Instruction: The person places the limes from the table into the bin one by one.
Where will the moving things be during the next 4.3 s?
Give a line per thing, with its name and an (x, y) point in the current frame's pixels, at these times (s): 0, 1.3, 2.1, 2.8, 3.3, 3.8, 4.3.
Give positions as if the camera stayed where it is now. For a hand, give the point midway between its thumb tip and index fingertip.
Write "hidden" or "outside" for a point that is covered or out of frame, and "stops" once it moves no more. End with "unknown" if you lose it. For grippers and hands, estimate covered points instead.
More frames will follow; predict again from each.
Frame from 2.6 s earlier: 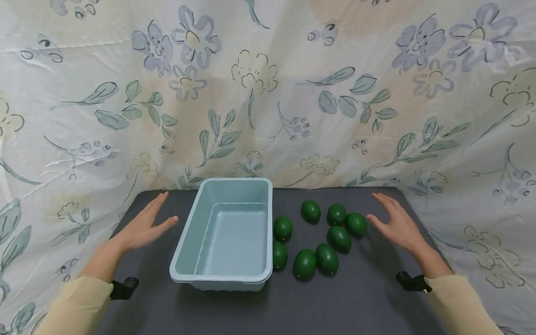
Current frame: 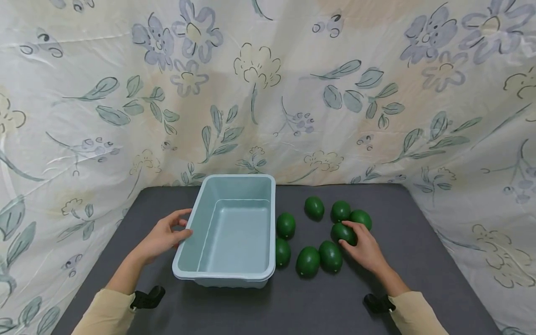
green lime: (343, 234) (342, 219) (329, 205) (308, 196) (294, 193) (280, 190) (264, 189)
right hand: (344, 233) (341, 217) (328, 203) (308, 193) (293, 191) (279, 188) (263, 187)

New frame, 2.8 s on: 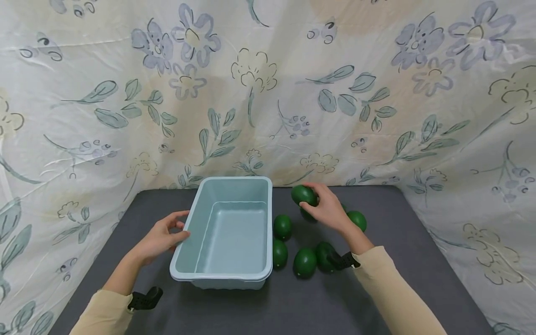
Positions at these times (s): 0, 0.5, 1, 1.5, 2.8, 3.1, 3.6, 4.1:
green lime: (304, 196) (291, 193) (277, 191) (262, 189) (234, 197) (217, 260) stops
right hand: (304, 194) (289, 192) (275, 189) (259, 188) (232, 195) (230, 194) (237, 193) (253, 198)

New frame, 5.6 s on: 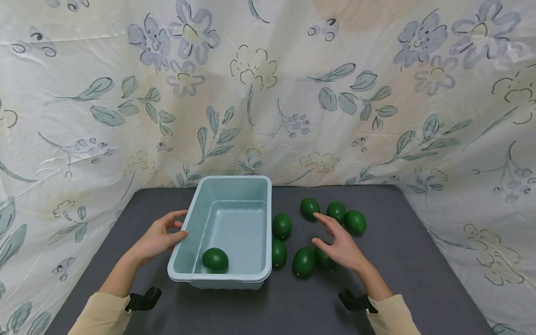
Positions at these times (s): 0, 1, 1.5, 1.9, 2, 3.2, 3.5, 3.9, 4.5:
green lime: (326, 259) (327, 255) (328, 253) (328, 250) (329, 248) (317, 222) (312, 218) (304, 211) (288, 199)
right hand: (315, 228) (323, 250) (323, 250) (325, 247) (325, 245) (313, 218) (307, 214) (299, 206) (284, 194)

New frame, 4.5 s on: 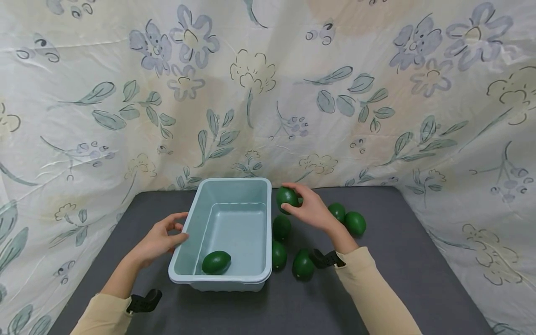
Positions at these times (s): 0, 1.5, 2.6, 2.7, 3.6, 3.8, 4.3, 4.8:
green lime: (287, 199) (248, 197) (232, 240) stops
right hand: (284, 196) (242, 196) (226, 196) (229, 195) (250, 199) (258, 203) (281, 215) (297, 231)

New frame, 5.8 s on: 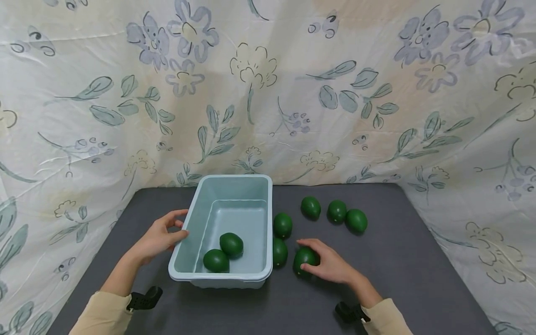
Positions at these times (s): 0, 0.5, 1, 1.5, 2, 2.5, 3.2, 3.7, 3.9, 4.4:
green lime: (305, 261) (306, 261) (307, 257) (306, 246) (303, 234) (302, 224) (296, 208) (288, 198) (284, 195) (274, 192)
right hand: (301, 256) (301, 258) (302, 252) (301, 241) (299, 231) (297, 220) (292, 205) (283, 194) (279, 192) (269, 187)

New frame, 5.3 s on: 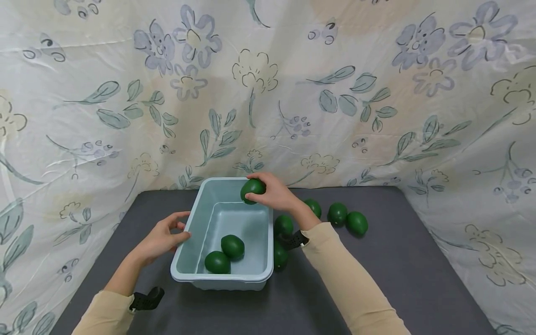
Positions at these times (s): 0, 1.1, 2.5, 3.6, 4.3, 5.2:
green lime: (253, 191) (238, 197) (258, 214) stops
right hand: (248, 187) (233, 192) (270, 191) (282, 218) (282, 222) (288, 217)

